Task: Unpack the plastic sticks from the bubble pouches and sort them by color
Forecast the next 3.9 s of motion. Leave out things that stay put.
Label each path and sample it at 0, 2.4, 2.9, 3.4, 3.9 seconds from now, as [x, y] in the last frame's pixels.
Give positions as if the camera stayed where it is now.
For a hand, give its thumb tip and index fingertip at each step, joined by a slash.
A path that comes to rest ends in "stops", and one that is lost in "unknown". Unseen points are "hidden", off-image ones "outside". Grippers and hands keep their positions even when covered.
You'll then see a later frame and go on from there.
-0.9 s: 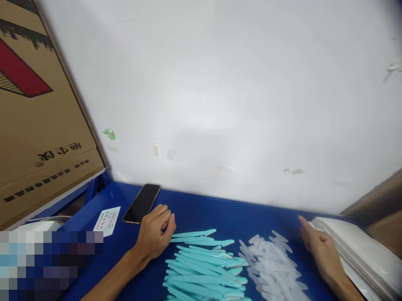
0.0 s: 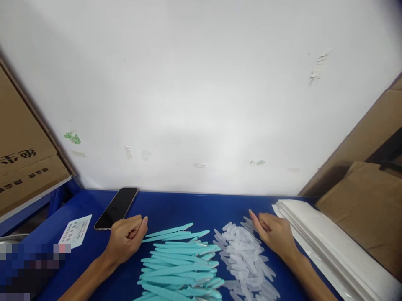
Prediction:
right hand: [251, 215]/[266, 233] [264, 211]/[269, 200] [265, 210]/[270, 199] [263, 211]/[261, 199] [261, 212]/[257, 200]

